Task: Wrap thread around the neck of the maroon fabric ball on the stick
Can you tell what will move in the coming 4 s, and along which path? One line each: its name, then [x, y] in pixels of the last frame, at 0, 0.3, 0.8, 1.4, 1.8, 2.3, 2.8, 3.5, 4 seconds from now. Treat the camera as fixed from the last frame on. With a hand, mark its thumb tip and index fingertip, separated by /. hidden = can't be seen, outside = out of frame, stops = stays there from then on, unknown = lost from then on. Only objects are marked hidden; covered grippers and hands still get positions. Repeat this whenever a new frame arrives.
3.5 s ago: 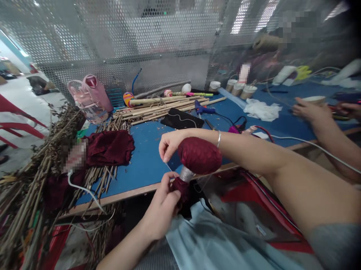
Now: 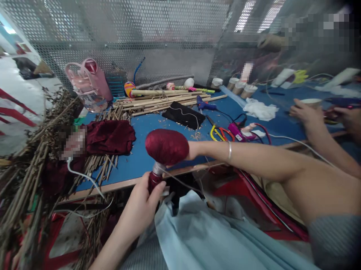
maroon fabric ball on a stick: [166, 148] [155, 138] [204, 163] [171, 139] [178, 147] [158, 132] [177, 140] [169, 165] [187, 148]
thin grey thread: [176, 178] [166, 174] [176, 159] [181, 155] [190, 111] [191, 129] [193, 124] [193, 125] hidden
left hand: [164, 181]/[163, 181] [157, 172]/[154, 164] [182, 189]/[184, 177] [161, 166]/[159, 159] [164, 173]/[163, 166] [157, 164]/[156, 160] [170, 170]/[170, 167] [174, 169]/[173, 172] [174, 176]/[171, 173]
right hand: [167, 168]/[164, 166] [174, 185]/[174, 188] [165, 139]/[161, 129] [188, 159]/[185, 168] [196, 104]/[196, 107] [162, 170]/[156, 166] [176, 173]/[179, 176] [166, 150]/[166, 153] unknown

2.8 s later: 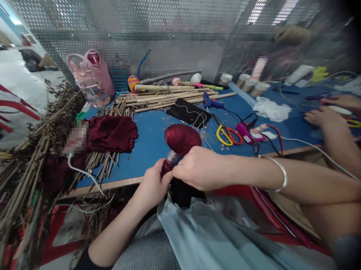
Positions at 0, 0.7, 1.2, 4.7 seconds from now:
maroon fabric ball on a stick: [182, 140] [172, 165] [193, 149] [152, 120]
left hand: [173, 171]/[173, 167] [177, 171]/[176, 173] [177, 178]/[174, 175] [147, 144]/[149, 148]
right hand: [179, 176]/[183, 178] [169, 151]/[169, 153] unknown

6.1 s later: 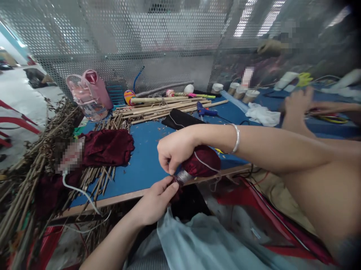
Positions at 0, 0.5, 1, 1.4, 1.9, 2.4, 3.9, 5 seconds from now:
maroon fabric ball on a stick: [200, 162] [198, 168] [195, 170] [198, 164] [171, 157] [156, 118] [163, 143] [142, 140]
thin grey thread: [202, 162] [202, 167] [196, 168] [172, 172] [185, 186] [188, 129] [206, 145] hidden
left hand: [177, 181]/[179, 190] [181, 186]/[180, 191] [178, 186]/[178, 191] [178, 187]/[178, 194] [158, 178]/[158, 177] [154, 149]/[156, 156] [165, 150]/[162, 154] [136, 162]/[147, 167]
right hand: [172, 172]/[170, 174] [172, 171]/[170, 174] [173, 174]/[170, 177] [170, 165]/[168, 164] [207, 192]/[218, 199] [155, 131]/[154, 134] [145, 127]/[145, 133] [159, 142]/[159, 145]

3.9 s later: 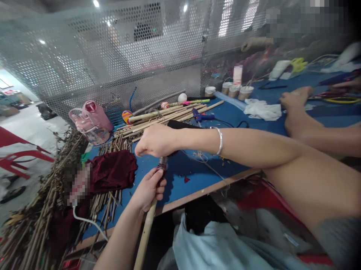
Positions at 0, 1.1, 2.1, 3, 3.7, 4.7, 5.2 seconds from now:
maroon fabric ball on a stick: [162, 161] [142, 162] [155, 147] [165, 167] [139, 156] [145, 160] [156, 165]
thin grey thread: [203, 160] hidden [160, 170] [212, 175] [152, 175] [205, 179] [210, 181]
left hand: [165, 169]/[164, 173] [138, 187]/[151, 188] [155, 175]/[157, 177] [161, 190]/[165, 187] [141, 185]/[146, 181] [154, 186]/[157, 185] unknown
right hand: [141, 151]/[143, 156] [159, 160]/[160, 162] [163, 173]/[161, 175] [140, 166]/[142, 165] [157, 177]/[158, 177] [150, 174]/[154, 176] [162, 185]/[160, 184]

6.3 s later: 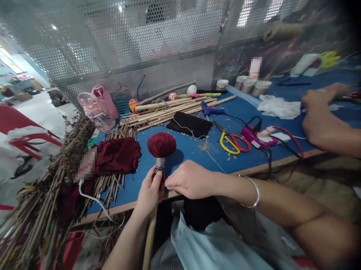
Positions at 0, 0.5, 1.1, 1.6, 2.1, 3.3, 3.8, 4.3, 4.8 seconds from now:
maroon fabric ball on a stick: [161, 146] [153, 144] [157, 143] [186, 162] [148, 150] [162, 148] [164, 176] [163, 175] [167, 181]
thin grey thread: [210, 155] [168, 174] [205, 169] [167, 176] hidden [207, 174] [206, 174] [205, 172] [202, 174]
left hand: [163, 171]/[162, 168] [148, 173]/[157, 170] [160, 173]/[166, 175] [172, 183]/[178, 185] [155, 186]/[155, 178] [166, 176]/[169, 178] [167, 178]/[168, 181] [167, 177]/[169, 179] [173, 183]/[174, 186]
right hand: [170, 188]/[175, 193] [177, 180]/[177, 186] [157, 158]/[160, 163] [159, 167]/[156, 170] unknown

